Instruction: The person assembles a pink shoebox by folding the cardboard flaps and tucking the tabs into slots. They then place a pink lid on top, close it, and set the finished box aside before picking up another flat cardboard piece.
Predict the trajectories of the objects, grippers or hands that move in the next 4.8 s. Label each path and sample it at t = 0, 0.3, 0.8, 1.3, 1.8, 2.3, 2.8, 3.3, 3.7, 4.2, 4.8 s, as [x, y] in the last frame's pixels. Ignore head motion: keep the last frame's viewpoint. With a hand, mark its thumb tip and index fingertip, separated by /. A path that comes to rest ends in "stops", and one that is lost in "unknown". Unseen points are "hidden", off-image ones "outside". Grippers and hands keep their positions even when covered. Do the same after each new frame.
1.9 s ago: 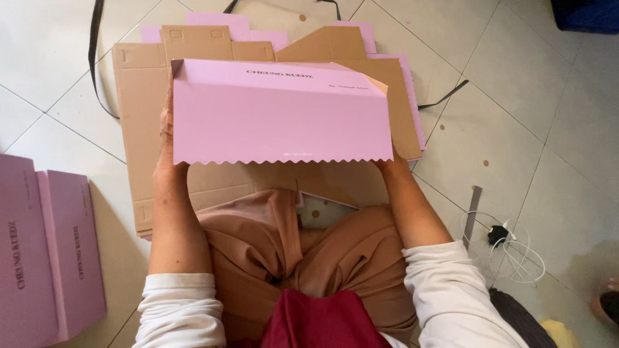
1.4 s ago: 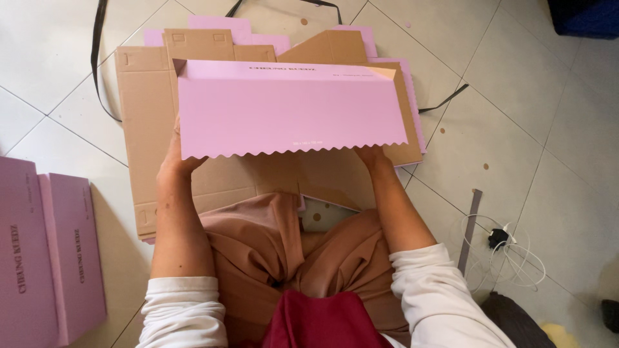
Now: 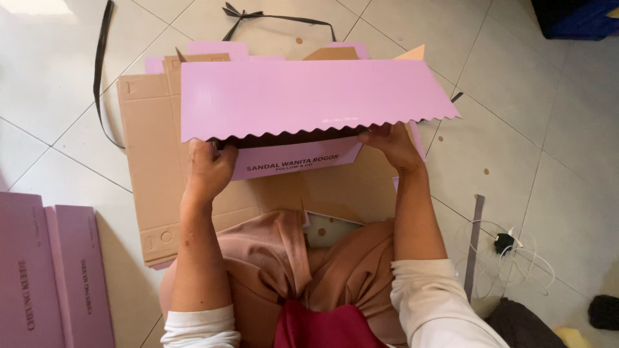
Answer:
pink shoebox: [295, 124] [293, 124] [297, 114] [295, 112] [281, 115] [289, 86] [278, 92] [267, 117] [285, 110] [292, 113] [289, 119]
left hand: [231, 145]/[231, 150] [249, 152]/[246, 164] [244, 137]/[227, 111] [250, 139]/[220, 110] [240, 137]/[189, 100] [314, 156]/[287, 112] [323, 161]/[319, 157] [355, 209]/[345, 190] [338, 204]/[330, 211] [313, 165]/[324, 175] [312, 151]/[320, 160]
right hand: [362, 138]/[366, 117] [353, 138]/[361, 118] [371, 119]/[370, 117] [348, 140]/[361, 114] [331, 143]/[340, 131] [336, 126]/[349, 120] [345, 144]/[362, 85] [339, 165]/[342, 112] [379, 126]/[379, 108] [373, 124]/[356, 101] [378, 133]/[368, 132]

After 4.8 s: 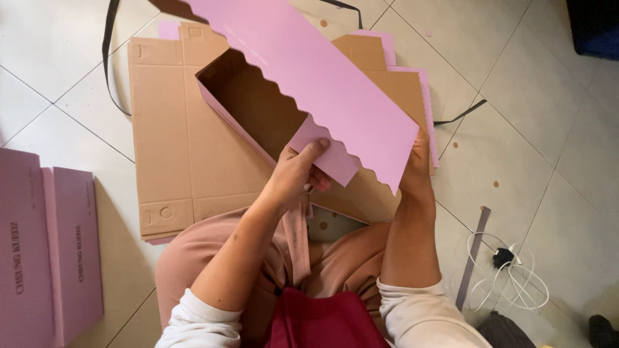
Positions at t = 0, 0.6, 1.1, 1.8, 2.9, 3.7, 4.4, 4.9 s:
pink shoebox: [302, 104] [294, 102] [287, 108] [309, 117] [329, 113] [330, 112] [333, 107] [334, 109]
left hand: [321, 140]/[328, 150] [332, 145]/[334, 167] [322, 151]/[327, 155] [212, 86]/[147, 57] [218, 104]/[192, 78] [217, 121]/[221, 123] [235, 119]/[266, 108] [246, 136]/[281, 117]
right hand: [391, 131]/[381, 128] [404, 130]/[394, 133] [367, 148]/[401, 105] [411, 191]/[443, 96] [451, 130]/[464, 107] [489, 91]/[469, 101] [471, 106]/[456, 117] [486, 106]/[465, 82]

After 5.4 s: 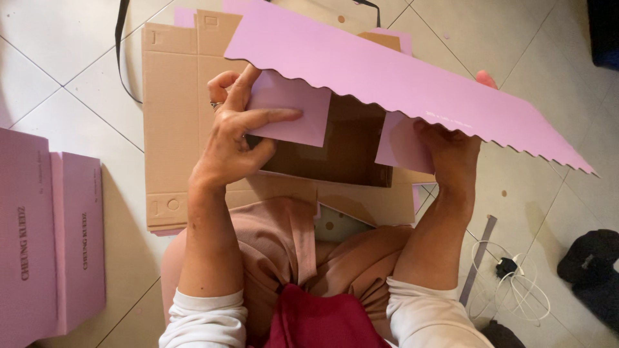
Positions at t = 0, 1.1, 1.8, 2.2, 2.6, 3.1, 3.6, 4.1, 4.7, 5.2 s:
pink shoebox: [353, 108] [357, 133] [327, 135] [324, 137] [324, 136] [328, 135] [353, 153] [354, 146] [356, 148] [345, 154]
left hand: [265, 141]/[294, 115] [274, 116]/[248, 44] [250, 74]/[233, 56] [257, 124]/[232, 34] [266, 128]/[252, 56] [278, 133]/[260, 52] [276, 155]/[304, 88] [294, 153]/[304, 83] [295, 125]/[302, 92] [290, 121]/[299, 123]
right hand: [422, 128]/[473, 86] [462, 110]/[449, 101] [436, 154]/[442, 100] [409, 133]/[425, 97] [407, 116]/[423, 94] [388, 128]/[413, 97] [375, 146]/[386, 90] [376, 132]/[381, 90] [375, 103]/[374, 102] [363, 116]/[344, 101]

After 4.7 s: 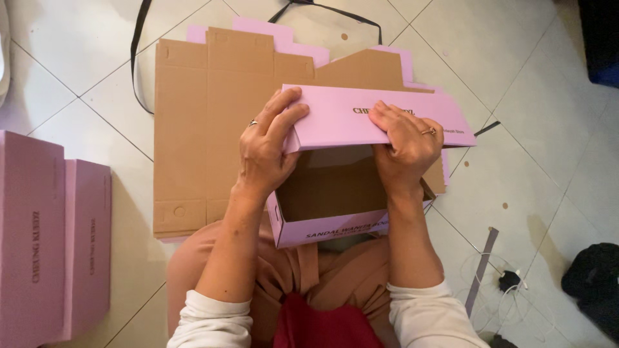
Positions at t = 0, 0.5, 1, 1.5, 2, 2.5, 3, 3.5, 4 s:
pink shoebox: [358, 159] [347, 164] [346, 166] [347, 128] [327, 131] [315, 115] stops
left hand: [298, 136]/[305, 105] [294, 132]/[302, 134] [301, 137]/[303, 134] [299, 150]/[307, 144] [265, 159]/[275, 157] [250, 123]/[228, 104] [222, 112]/[223, 96] [253, 121]/[220, 88] [249, 118]/[218, 86]
right hand: [376, 116]/[375, 116] [365, 128]/[346, 113] [327, 132]/[333, 119] [346, 150]/[348, 127] [385, 141]/[397, 123] [364, 149]/[382, 123] [398, 146]/[391, 123] [395, 148]/[388, 129] [383, 151]/[388, 129]

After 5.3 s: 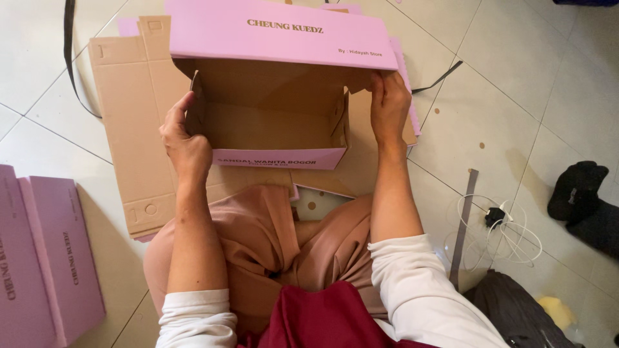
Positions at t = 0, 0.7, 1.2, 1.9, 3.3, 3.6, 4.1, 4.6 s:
pink shoebox: [278, 87] [278, 85] [273, 87] [273, 104] [285, 115] stops
left hand: [190, 138]/[190, 94] [190, 141]/[193, 95] [194, 141]/[201, 96] [141, 108]/[178, 103] [196, 110]/[192, 95] [172, 104]/[193, 95] [197, 111]/[199, 100] [201, 123]/[200, 102]
right hand: [377, 74]/[377, 66] [376, 69]/[385, 76] [347, 102]/[349, 91] [389, 79]/[359, 82] [373, 108]/[364, 86] [387, 94]/[366, 89] [360, 115]/[356, 92] [350, 120]/[355, 91]

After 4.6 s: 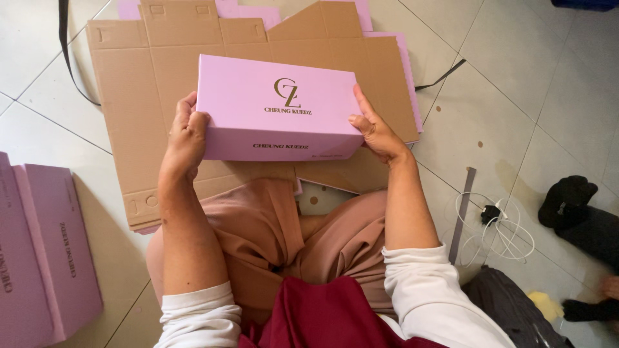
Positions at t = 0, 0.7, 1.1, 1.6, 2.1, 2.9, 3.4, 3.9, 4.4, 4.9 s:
pink shoebox: [280, 108] [277, 106] [277, 100] [298, 60] hidden hidden hidden hidden hidden hidden
flat cardboard box blank: [253, 103] [253, 103] [253, 103] [253, 103] [253, 103] [253, 103] [255, 94] [256, 84] [242, 70] [240, 77]
left hand: [201, 115]/[199, 94] [209, 124]/[195, 101] [212, 121]/[196, 101] [231, 115]/[169, 60] unknown
right hand: [350, 115]/[355, 87] [341, 126]/[350, 92] [336, 123]/[350, 92] [372, 95]/[387, 48] [410, 82]/[399, 38] [329, 157]/[322, 116] [326, 176]/[305, 126] [310, 166]/[299, 116] [296, 135]/[293, 113] [325, 85]/[323, 63]

